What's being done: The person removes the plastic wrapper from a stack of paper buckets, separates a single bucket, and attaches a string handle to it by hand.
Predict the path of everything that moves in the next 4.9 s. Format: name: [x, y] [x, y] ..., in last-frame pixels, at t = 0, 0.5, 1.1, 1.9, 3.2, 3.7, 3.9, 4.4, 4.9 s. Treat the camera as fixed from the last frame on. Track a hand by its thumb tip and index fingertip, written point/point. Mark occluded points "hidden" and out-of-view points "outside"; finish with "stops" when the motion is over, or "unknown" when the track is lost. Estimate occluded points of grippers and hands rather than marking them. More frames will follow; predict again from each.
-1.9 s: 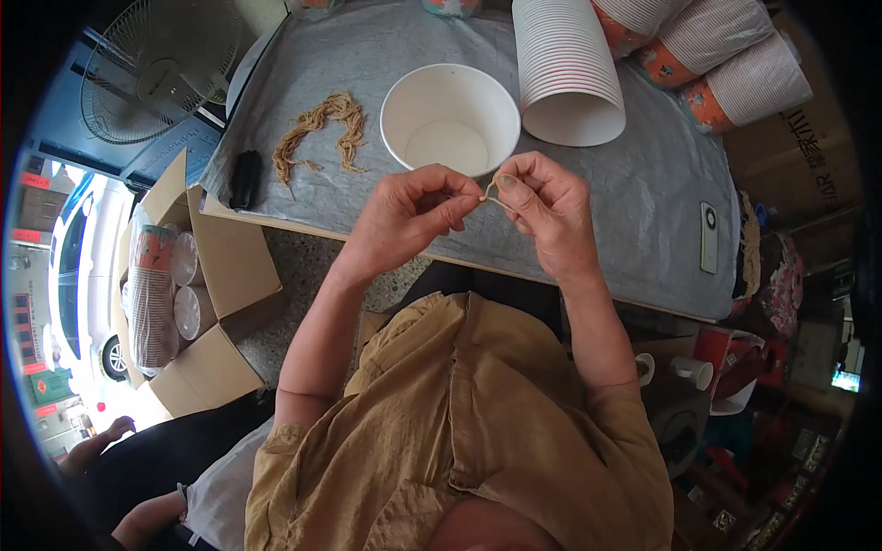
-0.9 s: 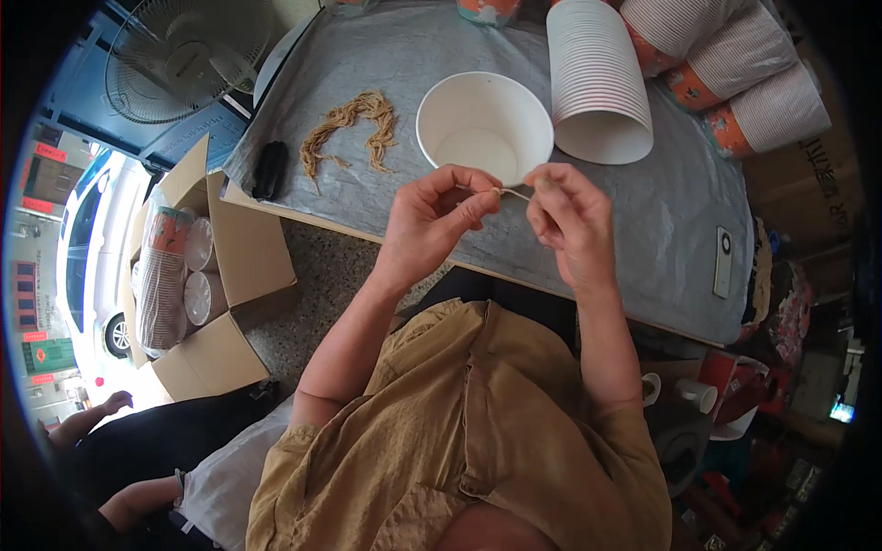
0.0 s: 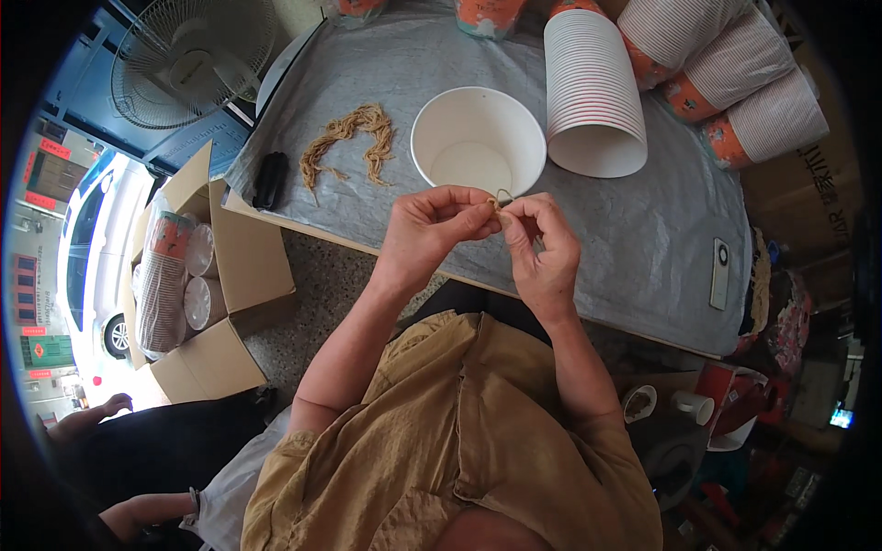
single tan string: [499, 201] [497, 205] [505, 211] [491, 230] [504, 214] [509, 209] [516, 203] [534, 222] [538, 221]
left hand: [484, 206]/[489, 203] [490, 214]/[490, 205] [485, 222]/[488, 218] [481, 227]/[479, 220] [488, 216]/[493, 196] [502, 226]/[505, 196] [506, 215]/[506, 212] [513, 232]/[516, 223] [490, 212]/[495, 201]
right hand: [503, 217]/[511, 213] [506, 209]/[499, 213] [532, 180]/[517, 191] [496, 226]/[493, 225] [521, 202]/[515, 201] [528, 199]/[522, 198] [530, 197]/[524, 197] [547, 224]/[547, 230] [577, 241]/[582, 247]

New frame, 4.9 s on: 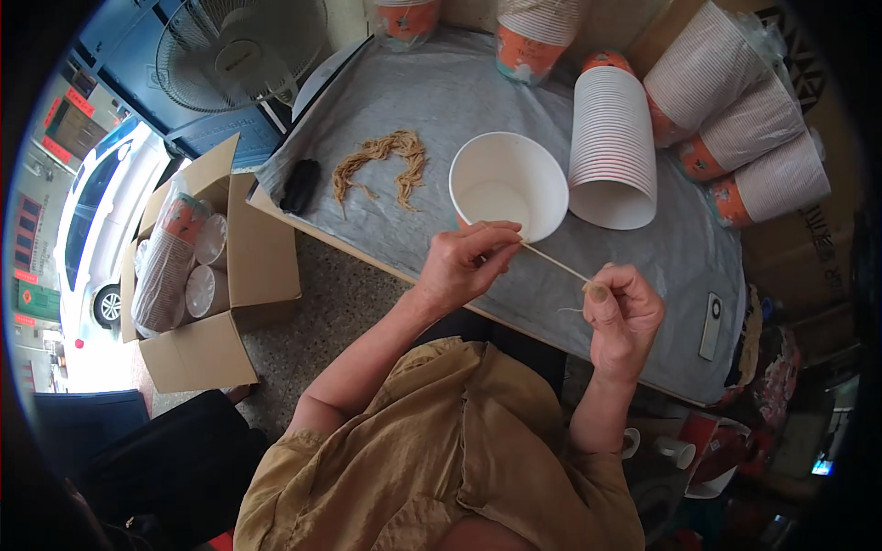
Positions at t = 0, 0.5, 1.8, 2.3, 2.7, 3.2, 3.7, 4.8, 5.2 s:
single tan string: [557, 263] [583, 255] [557, 267] [516, 263] [513, 249] [527, 246] stops
left hand: [512, 250]/[518, 240] [515, 250]/[520, 239] [493, 305]/[494, 306] [492, 327]/[494, 317] [477, 303]/[477, 297] [407, 222]/[399, 181] [410, 224]/[407, 189] [425, 216]/[413, 183] [428, 212]/[408, 178]
right hand: [591, 284]/[593, 290] [640, 276]/[635, 278] [582, 282]/[575, 275] [498, 320]/[504, 285] [495, 300]/[500, 297] [536, 266]/[537, 268] stops

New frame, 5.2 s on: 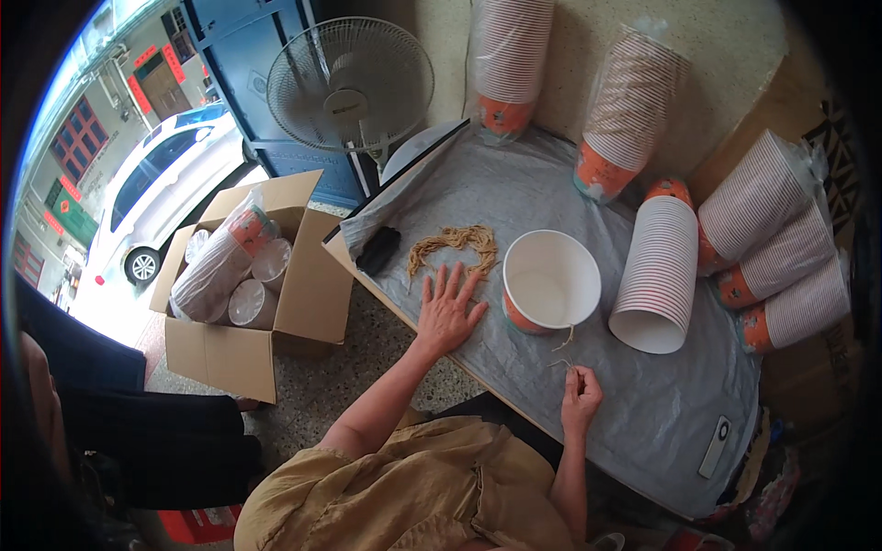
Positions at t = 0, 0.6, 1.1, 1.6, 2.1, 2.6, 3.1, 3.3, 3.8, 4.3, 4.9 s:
single tan string: [561, 349] [561, 349] [568, 353] [569, 352] [569, 349] [568, 353] [566, 351] [566, 353] [570, 351] [549, 380] [565, 397]
left hand: [485, 305]/[475, 270] [498, 315]/[503, 295] [466, 292]/[449, 258] [473, 305]/[462, 260] [476, 303]/[461, 257] [476, 303]/[464, 257] [472, 299]/[459, 255] [472, 301]/[460, 257] [452, 256]/[418, 211] [526, 384]/[538, 382] [522, 375]/[530, 369]
right hand: [573, 369]/[572, 371] [570, 369]/[569, 372] [571, 370]/[571, 372] [572, 370]/[571, 372] [574, 367]/[573, 369] [573, 370]/[572, 373] [571, 369]/[570, 371] [569, 370]/[569, 373] [575, 369]/[574, 370] [536, 393]/[539, 388] [532, 410]/[530, 408]

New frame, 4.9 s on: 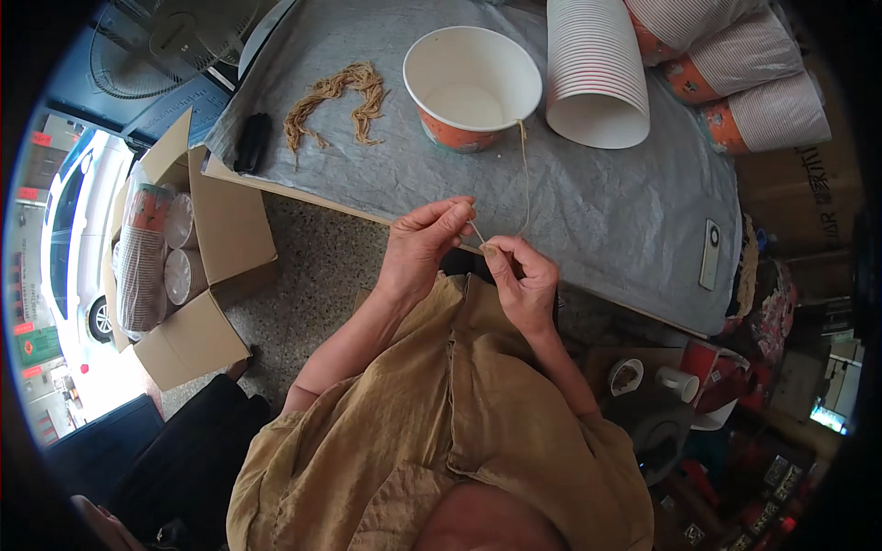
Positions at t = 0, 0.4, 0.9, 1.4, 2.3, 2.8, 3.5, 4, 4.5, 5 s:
white and orange paper bucket: [471, 87] [471, 87] [471, 87] [473, 81] [469, 101] [474, 152] [476, 160] [477, 151] [466, 132] [470, 132]
single tan string: [524, 220] [510, 197] [519, 204] [603, 210] [588, 174] [510, 161] [494, 160] [486, 152] [463, 123] [466, 127]
left hand: [460, 209]/[468, 198] [467, 217]/[469, 207] [481, 224]/[482, 221] [436, 119]/[431, 102] [425, 147]/[433, 132] [424, 226]/[442, 215] [436, 234]/[446, 216] [436, 226]/[452, 215] [452, 199]/[465, 188] [461, 203]/[472, 191]
right hand: [488, 249]/[486, 245] [491, 249]/[491, 239] [505, 236]/[502, 232] [658, 292]/[659, 281] [628, 263]/[635, 253] [520, 200]/[525, 202] [482, 212]/[486, 212] [468, 217]/[473, 220] [518, 225]/[517, 215] [488, 209]/[480, 214]

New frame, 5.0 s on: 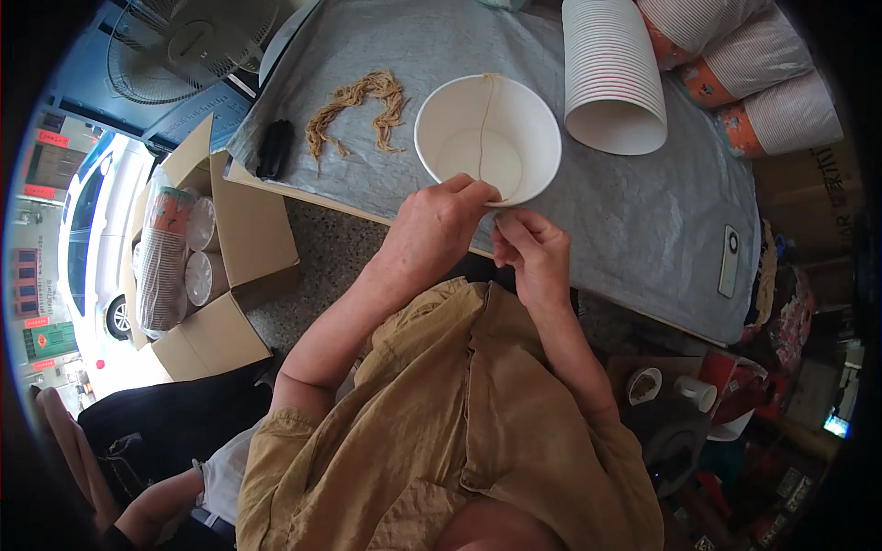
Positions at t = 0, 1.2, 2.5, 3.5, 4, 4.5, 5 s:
white and orange paper bucket: [487, 141] [505, 146] stops
single tan string: [482, 135] [482, 163] [508, 146] [506, 121] [516, 120] [520, 140] [507, 139]
left hand: [479, 210]/[489, 199] [499, 152]/[500, 121] [497, 132]/[486, 92] [488, 127]/[485, 97] [496, 125]/[490, 92] [507, 133]/[498, 97] [496, 117]/[496, 87]
right hand: [506, 216]/[497, 222] [511, 220]/[520, 210] [517, 148]/[524, 145] [697, 252]/[755, 163] [538, 146]/[547, 112] [534, 148]/[536, 136] [527, 125]/[532, 124]

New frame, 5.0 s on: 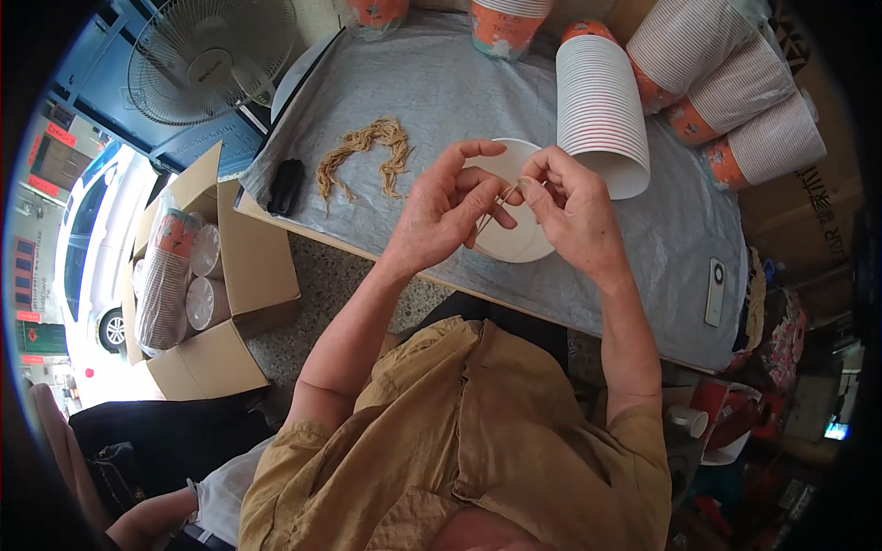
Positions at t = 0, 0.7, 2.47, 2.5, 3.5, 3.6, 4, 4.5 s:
single tan string: [507, 196] [500, 189] [496, 200] [493, 200] [487, 206] [488, 205] [495, 213] [498, 212]
left hand: [498, 177]/[499, 148] [483, 193]/[490, 202] [474, 203]/[471, 200] [473, 203]/[470, 202] [477, 211]/[481, 200] [477, 210]/[481, 199] [488, 214]/[487, 208] [489, 222]/[489, 209]
right hand: [524, 183]/[529, 182] [519, 181]/[516, 182] [546, 177]/[545, 159] [554, 179]/[559, 161] [492, 220]/[497, 211] [493, 219]/[498, 211] [499, 213]/[502, 212] [504, 209]/[504, 212]

